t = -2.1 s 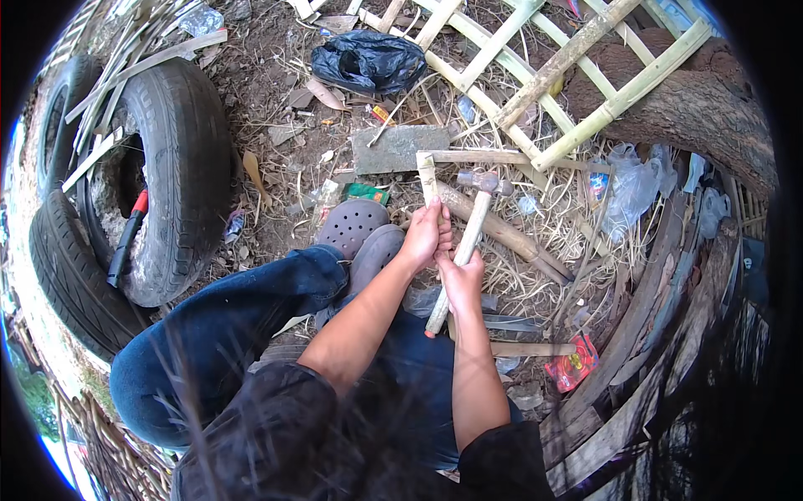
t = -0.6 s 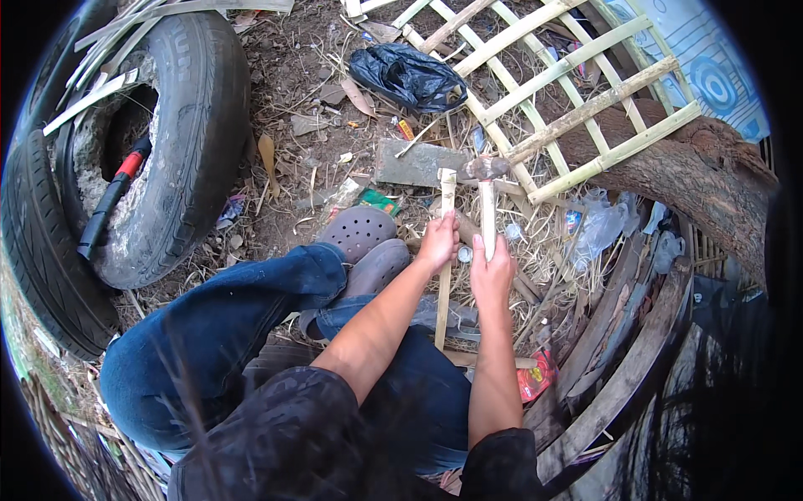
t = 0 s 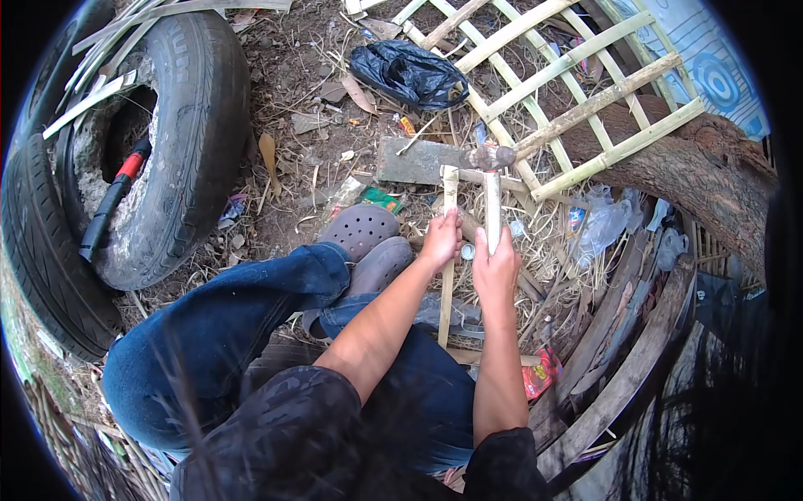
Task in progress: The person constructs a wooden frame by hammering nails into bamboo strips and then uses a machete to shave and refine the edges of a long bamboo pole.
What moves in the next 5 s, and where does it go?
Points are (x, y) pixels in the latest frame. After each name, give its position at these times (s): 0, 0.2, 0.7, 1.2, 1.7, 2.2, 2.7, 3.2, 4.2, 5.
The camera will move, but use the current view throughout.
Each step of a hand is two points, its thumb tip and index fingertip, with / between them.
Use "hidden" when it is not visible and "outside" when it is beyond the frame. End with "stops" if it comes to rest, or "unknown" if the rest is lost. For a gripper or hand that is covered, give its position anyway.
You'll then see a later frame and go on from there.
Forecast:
hammer with pale wooden handle: (493, 208) (496, 207) (509, 203) (508, 206) (509, 217) (493, 214) (510, 220) (500, 255) hidden (484, 319)
right hand: (483, 229)/(491, 235) (482, 230)/(490, 234) (494, 225)/(501, 228) (493, 225)/(500, 229) (488, 232)/(496, 237) (486, 231)/(496, 232) (495, 239)/(502, 244) (489, 272)/(493, 278) (462, 178)/(463, 178) (465, 169)/(463, 168)

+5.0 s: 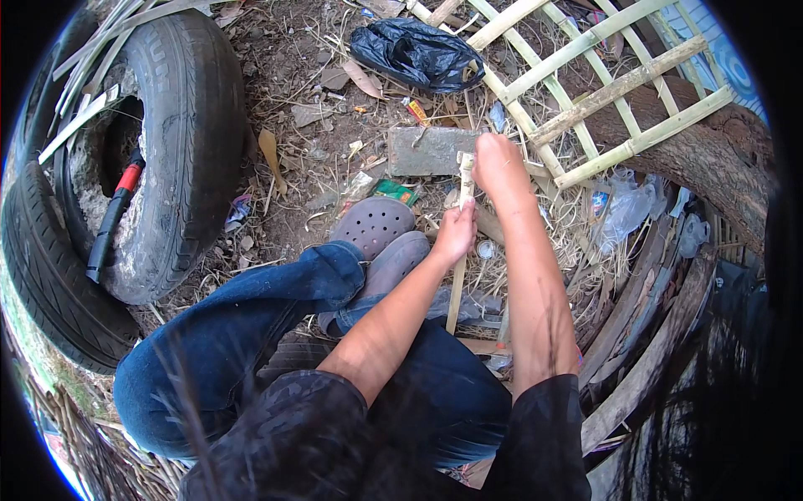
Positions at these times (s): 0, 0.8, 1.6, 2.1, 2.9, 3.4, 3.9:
hammer with pale wooden handle: (504, 323) (504, 323) (504, 323) (523, 255) (519, 202) (529, 207) (525, 206)
left hand: (470, 197)/(472, 221) (463, 168)/(457, 157) stops
right hand: (483, 156)/(481, 154) (481, 160)/(480, 157) (467, 203)/(479, 198) (513, 257)/(519, 262) (508, 220)/(512, 225) stops

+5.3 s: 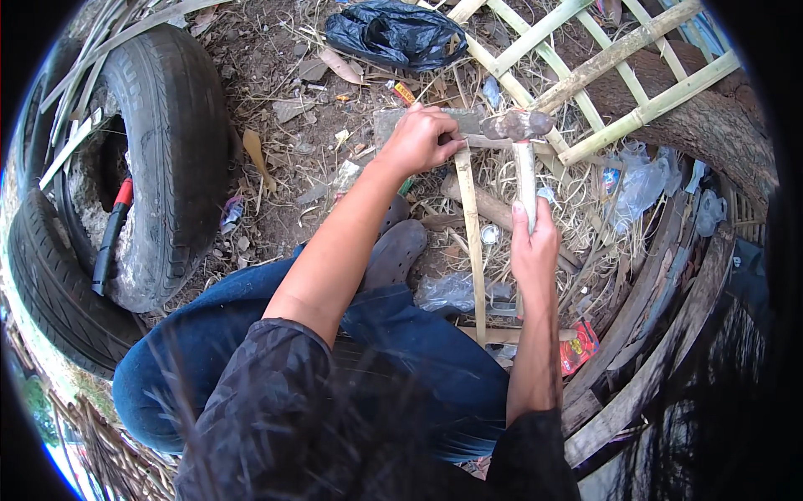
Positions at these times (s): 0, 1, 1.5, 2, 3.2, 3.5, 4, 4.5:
hammer with pale wooden handle: (527, 179) (499, 235) (498, 236) (497, 237) (528, 174) (528, 173) (529, 174) (517, 177)
left hand: (460, 146)/(449, 140) (463, 145)/(454, 140) (455, 160)/(431, 150) (471, 179)/(472, 203) (473, 181)/(469, 208) stops
right hand: (515, 203)/(519, 206) (467, 254)/(477, 241) (464, 255)/(478, 249) (469, 250)/(479, 250) (515, 186)/(517, 191) (515, 184)/(518, 188) (510, 188)/(514, 192) (508, 188)/(513, 192)

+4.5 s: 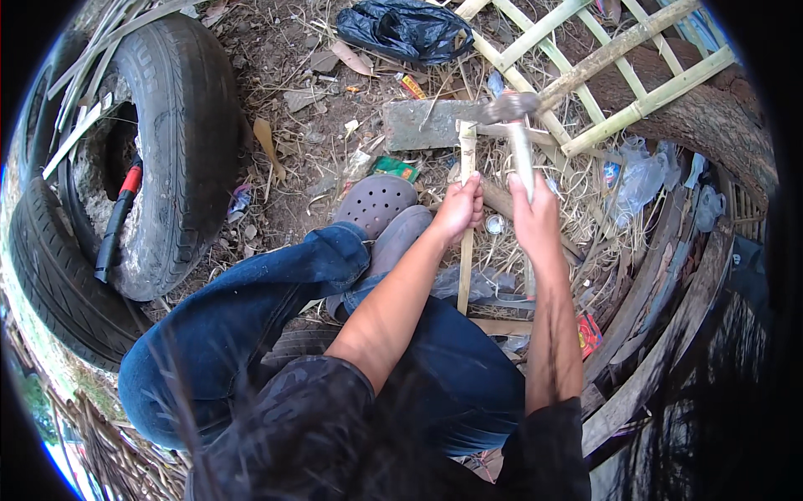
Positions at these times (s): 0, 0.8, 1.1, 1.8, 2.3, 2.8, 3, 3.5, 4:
hammer with pale wooden handle: (523, 163) (534, 163) (549, 165) (535, 166) (521, 165) (547, 163) (538, 164) (544, 156) (530, 161)

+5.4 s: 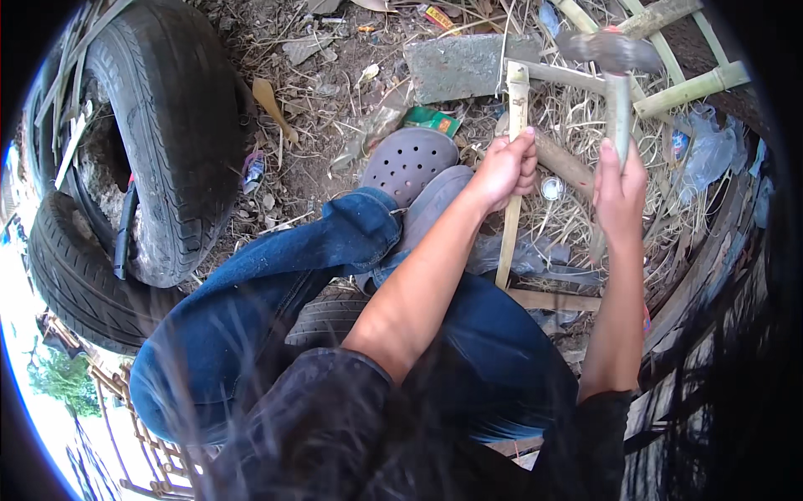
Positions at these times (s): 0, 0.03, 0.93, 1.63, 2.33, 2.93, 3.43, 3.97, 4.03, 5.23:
hammer with pale wooden handle: (619, 123) (625, 120) (613, 121) (631, 126) (615, 225) (566, 225) hidden hidden hidden (567, 397)
rectangular bamboo strip frame: (518, 115) (515, 109) (515, 111) (516, 113) (511, 116) (521, 126) (536, 121) (530, 120) (529, 120) (578, 423)
left hand: (530, 123)/(518, 150) (530, 122)/(518, 150) (530, 125)/(517, 154) (528, 125)/(513, 152) (525, 116)/(521, 148) (484, 88)/(453, 32) unknown
right hand: (598, 134)/(593, 136) (599, 135)/(593, 139) (589, 136)/(585, 142) (614, 145)/(602, 150) (608, 246)/(595, 254) (562, 233)/(579, 233) (537, 149)/(546, 163) (551, 88)/(564, 77) (554, 83)/(557, 69) (658, 378)/(642, 409)

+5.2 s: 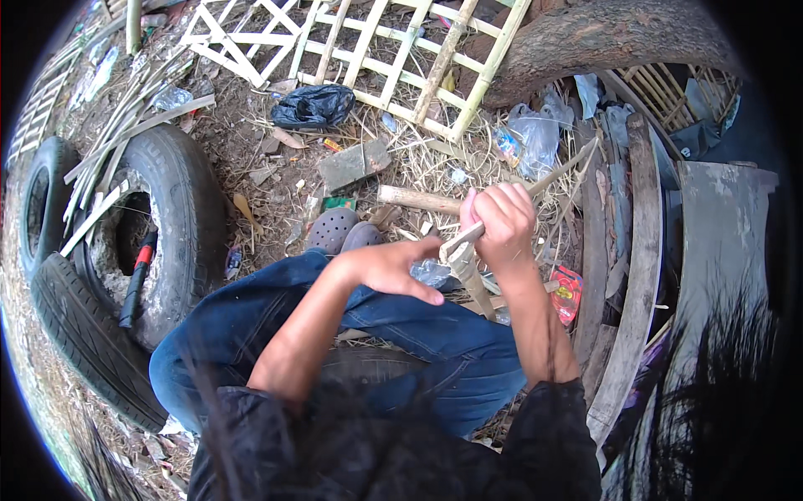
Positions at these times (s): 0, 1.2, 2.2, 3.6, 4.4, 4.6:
rectangular bamboo strip frame: (467, 261) (601, 120) (388, 122) (276, 236) (252, 212) (226, 210)
left hand: (437, 292)/(444, 240) (603, 140)/(535, 156) (367, 159)/(354, 159) (308, 275)/(354, 272) (243, 256)/(285, 277) (225, 243)/(263, 266)
right hand: (475, 196)/(485, 214) (655, 122)/(683, 124) (488, 119)/(488, 114) (422, 72)/(442, 84) (297, 136)/(253, 69) (367, 217)/(393, 173)

